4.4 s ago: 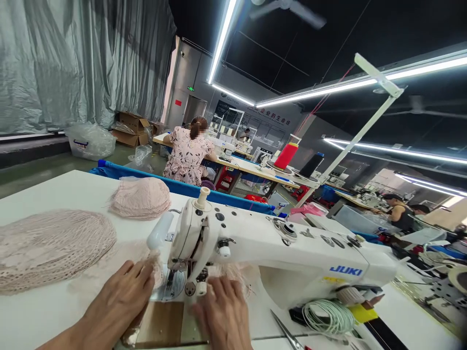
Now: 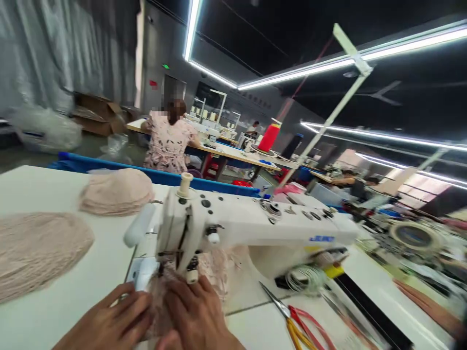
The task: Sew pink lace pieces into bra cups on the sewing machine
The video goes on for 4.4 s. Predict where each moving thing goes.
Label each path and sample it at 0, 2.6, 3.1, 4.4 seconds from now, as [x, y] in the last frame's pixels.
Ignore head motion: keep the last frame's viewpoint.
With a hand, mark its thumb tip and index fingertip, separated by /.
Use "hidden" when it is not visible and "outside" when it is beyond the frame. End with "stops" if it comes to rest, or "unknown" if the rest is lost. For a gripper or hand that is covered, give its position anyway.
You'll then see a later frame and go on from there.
pink lace bra cup with mesh lining: [159, 313] outside outside [145, 324]
left hand: [136, 318]/[145, 321] outside/[103, 337] [134, 332]/[126, 328] [130, 306]/[148, 315]
right hand: outside/[163, 300] [166, 310]/[173, 299] [164, 311]/[171, 317] outside/[153, 306]

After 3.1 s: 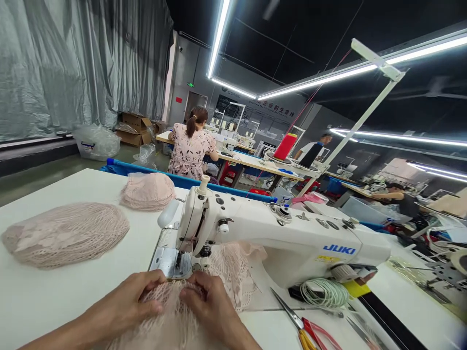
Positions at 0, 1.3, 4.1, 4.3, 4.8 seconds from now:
pink lace bra cup with mesh lining: [166, 321] [170, 298] [179, 279] [172, 278] [174, 277]
left hand: [161, 301]/[155, 299] [159, 280]/[171, 291] unknown
right hand: [183, 293]/[189, 299] [155, 320]/[176, 286] [184, 307]/[184, 313] [188, 303]/[186, 311] [182, 300]/[186, 315]

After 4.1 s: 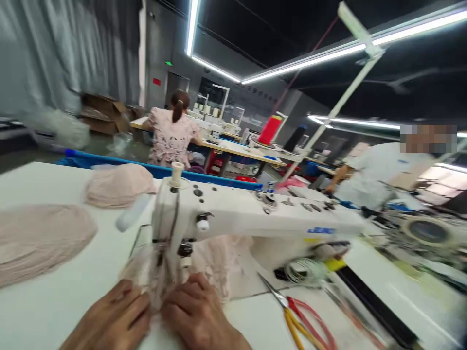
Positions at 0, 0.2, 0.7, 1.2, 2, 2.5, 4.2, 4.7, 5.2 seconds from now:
pink lace bra cup with mesh lining: [155, 282] [147, 282] [148, 281] [148, 275] [154, 269] [152, 266] [150, 248] [65, 330] outside
right hand: [159, 313]/[162, 317] [163, 312]/[163, 318] [156, 308]/[164, 320] [153, 330]/[157, 304] [142, 304]/[159, 255] [162, 290]/[160, 287] [156, 299]/[181, 254] [133, 330]/[136, 320] [136, 343]/outside

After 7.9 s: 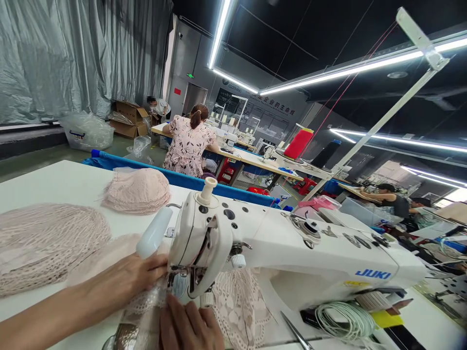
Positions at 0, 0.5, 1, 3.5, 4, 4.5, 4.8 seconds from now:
pink lace bra cup with mesh lining: [241, 306] [241, 306] [241, 306] [241, 306] outside hidden hidden
right hand: outside/[162, 312] outside/[163, 325] [168, 334]/[160, 321] outside outside unknown

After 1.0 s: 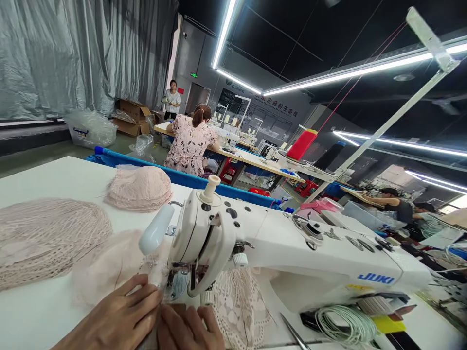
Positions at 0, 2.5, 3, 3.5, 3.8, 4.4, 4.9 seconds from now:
pink lace bra cup with mesh lining: [239, 306] [239, 306] outside hidden hidden hidden hidden
right hand: [168, 331]/[160, 318] outside outside unknown

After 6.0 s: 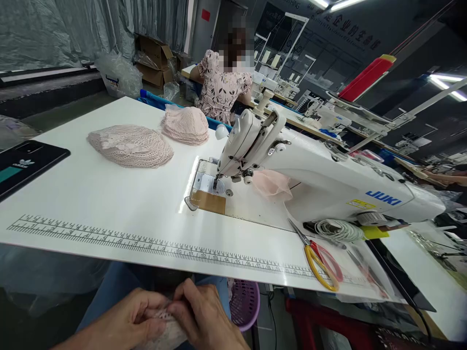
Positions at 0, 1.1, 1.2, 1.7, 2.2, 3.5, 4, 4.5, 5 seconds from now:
pink lace bra cup with mesh lining: [162, 329] [174, 338] [171, 338] [168, 337] outside outside outside outside outside
left hand: [172, 317]/[170, 330] [149, 332]/[151, 337] [145, 327]/[148, 337] outside/[153, 340] outside/[142, 348] outside outside outside outside
right hand: [173, 311]/[174, 303] outside/[158, 297] outside/[162, 311] outside/[174, 342] outside outside outside outside outside

